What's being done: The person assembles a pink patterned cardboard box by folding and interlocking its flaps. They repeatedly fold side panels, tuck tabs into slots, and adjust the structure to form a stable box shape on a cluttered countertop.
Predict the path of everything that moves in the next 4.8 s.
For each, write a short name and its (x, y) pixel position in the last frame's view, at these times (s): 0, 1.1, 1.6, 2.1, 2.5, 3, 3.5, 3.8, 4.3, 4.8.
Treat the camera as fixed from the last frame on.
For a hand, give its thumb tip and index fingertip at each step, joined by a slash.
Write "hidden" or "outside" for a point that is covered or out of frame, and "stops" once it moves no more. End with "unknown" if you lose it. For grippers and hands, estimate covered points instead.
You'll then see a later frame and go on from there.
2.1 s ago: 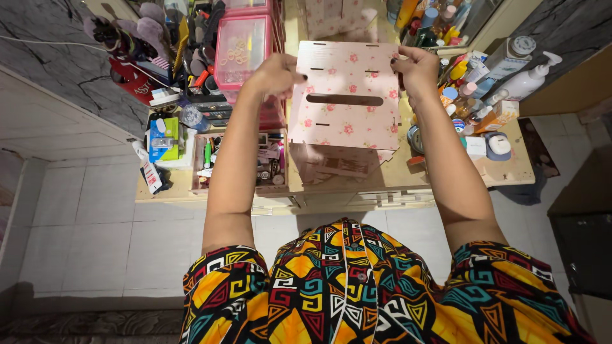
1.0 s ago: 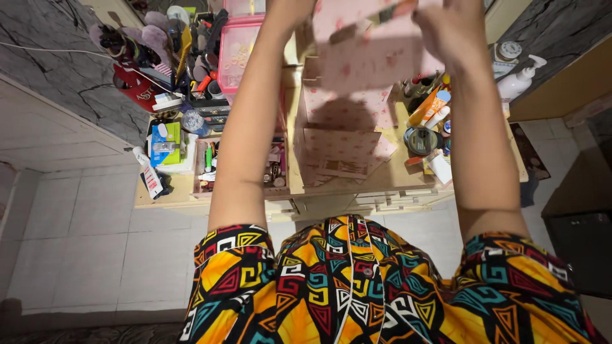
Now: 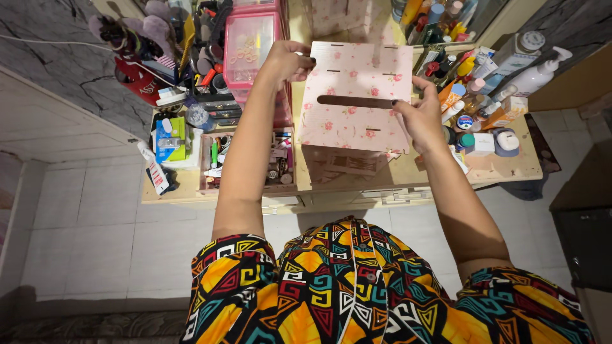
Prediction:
pink floral side panel with long slot: (357, 96) (362, 99) (344, 135) stops
left hand: (313, 61)/(313, 54) (319, 96)/(319, 42) (309, 92)/(308, 69) (248, 92)/(247, 88) (270, 82)/(268, 76) (325, 90)/(316, 59) (325, 93)/(321, 83) (325, 94)/(324, 84) (271, 98)/(271, 89) (286, 115)/(288, 105)
right hand: (397, 106)/(411, 79) (408, 52)/(410, 37) (390, 39)/(393, 35) (263, 36)/(261, 38) (263, 28)/(266, 26) (333, 69)/(330, 65) (333, 56)/(327, 59) (332, 60)/(327, 59) (258, 29)/(252, 30) (264, 42)/(263, 44)

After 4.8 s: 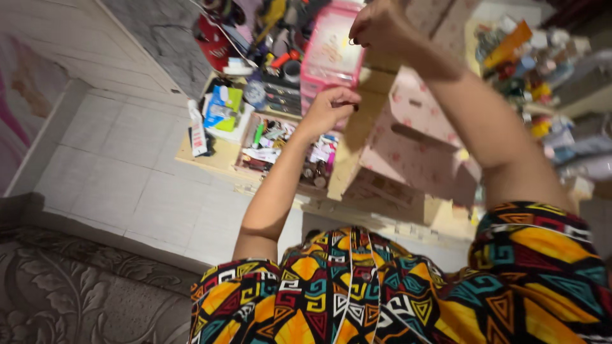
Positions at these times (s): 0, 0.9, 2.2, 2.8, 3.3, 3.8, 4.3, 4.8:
left hand: (352, 109)/(358, 100) (373, 135)/(380, 114) (329, 104)/(334, 89) (369, 73)/(376, 64) (425, 66)/(434, 47) (421, 67)/(426, 60) (407, 64)/(414, 56) (312, 69)/(318, 65)
right hand: (356, 35)/(354, 36) (384, 119)/(381, 116) (346, 46)/(348, 45) (401, 33)/(408, 34) (438, 55)/(445, 54) (442, 56)/(446, 59) (440, 55)/(443, 48) (344, 46)/(344, 45)

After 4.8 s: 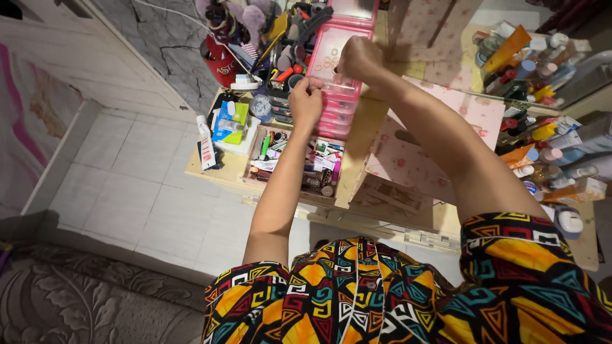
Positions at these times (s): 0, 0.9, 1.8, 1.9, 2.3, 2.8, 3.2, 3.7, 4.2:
left hand: (313, 88)/(319, 84) (420, 102)/(428, 91) (405, 95)/(410, 89) (380, 85)/(385, 80) (322, 89)/(324, 83) (338, 78)/(342, 72) (455, 77)/(468, 66) (471, 88)/(484, 83) (473, 98)/(479, 84)
right hand: (345, 63)/(345, 62) (434, 91)/(439, 88) (436, 84)/(439, 82) (421, 67)/(419, 65) (345, 59)/(344, 55) (357, 46)/(358, 46) (484, 69)/(487, 67) (488, 84)/(499, 80) (499, 87)/(502, 84)

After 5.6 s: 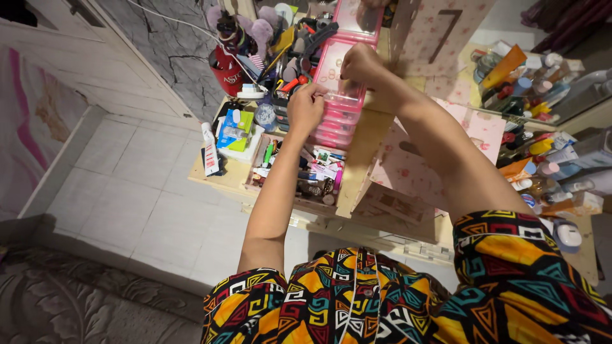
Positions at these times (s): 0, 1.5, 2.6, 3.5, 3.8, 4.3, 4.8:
pink floral side panel with long slot: (421, 158) (421, 158) (409, 115) (460, 104) (455, 112) (464, 105) (458, 105)
pink floral cardboard box body: (397, 204) (397, 204) (390, 163) (402, 121) (400, 121) (398, 111) (395, 108)
left hand: (319, 95)/(324, 91) (456, 121)/(471, 110) (350, 161)/(347, 153) (391, 77)/(394, 76) (397, 78)/(408, 72) (386, 165)/(404, 132) (379, 146)/(385, 126)
right hand: (344, 74)/(343, 70) (493, 115)/(489, 112) (450, 109)/(447, 102) (463, 148)/(463, 146) (455, 156)/(455, 154) (453, 145)/(452, 145) (448, 130)/(450, 133)

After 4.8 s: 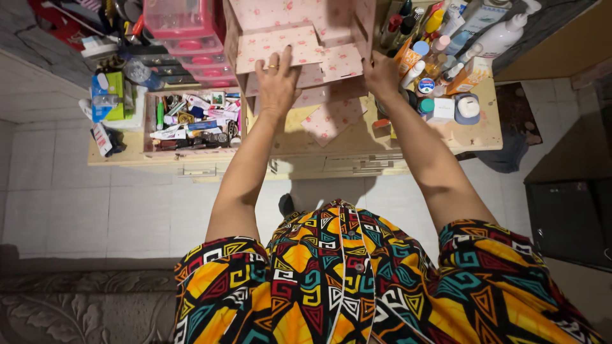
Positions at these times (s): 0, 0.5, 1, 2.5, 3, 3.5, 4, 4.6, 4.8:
pink floral side panel with long slot: (363, 24) (362, 0) outside hidden hidden hidden (342, 27) stops
pink floral cardboard box body: (296, 46) (300, 21) outside (266, 50) (268, 65) stops
pink floral divider panel: hidden hidden hidden (354, 35) (334, 47) (328, 35) (306, 48) (337, 49) (339, 47)
left hand: (298, 93)/(297, 69) (295, 81)/(287, 58) (295, 79)/(285, 54) (298, 110)/(288, 83) (295, 112)/(291, 104) (297, 54)/(292, 42) (284, 48)/(284, 45) (310, 22)/(321, 14) (315, 21)/(320, 1)
right hand: (365, 55)/(368, 57) (348, 103)/(347, 104) (358, 66)/(360, 61) (385, 44)/(383, 25) (358, 56)/(358, 44) (371, 52)/(376, 39) (347, 83)/(338, 71) (354, 50)/(360, 33) (354, 62)/(357, 65)

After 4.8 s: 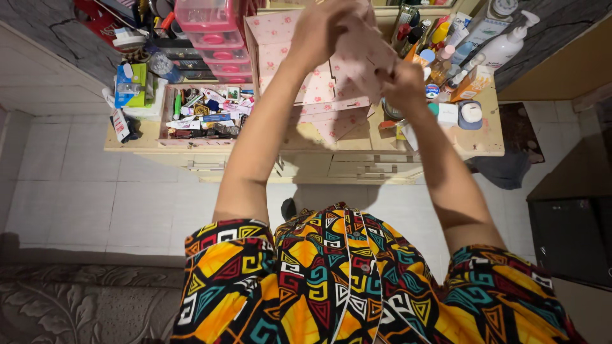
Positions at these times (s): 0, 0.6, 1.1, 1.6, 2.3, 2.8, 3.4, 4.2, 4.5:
pink floral divider panel: (363, 55) (356, 55) (356, 53) (373, 40) (325, 59) (357, 56) (347, 55) (341, 52) (344, 56)
left hand: (343, 29)/(350, 10) (304, 101)/(307, 97) (337, 104)/(332, 60) (333, 55)/(324, 48) (299, 34)/(293, 31) (335, 61)/(334, 39) (313, 101)/(315, 73) stops
right hand: (376, 71)/(378, 74) (364, 79)/(367, 74) (369, 59)/(372, 58) (387, 59)/(396, 67) (357, 109)/(369, 75) (364, 83)/(363, 83) (350, 87)/(349, 86) (344, 88)/(345, 82) (346, 88)/(346, 90)

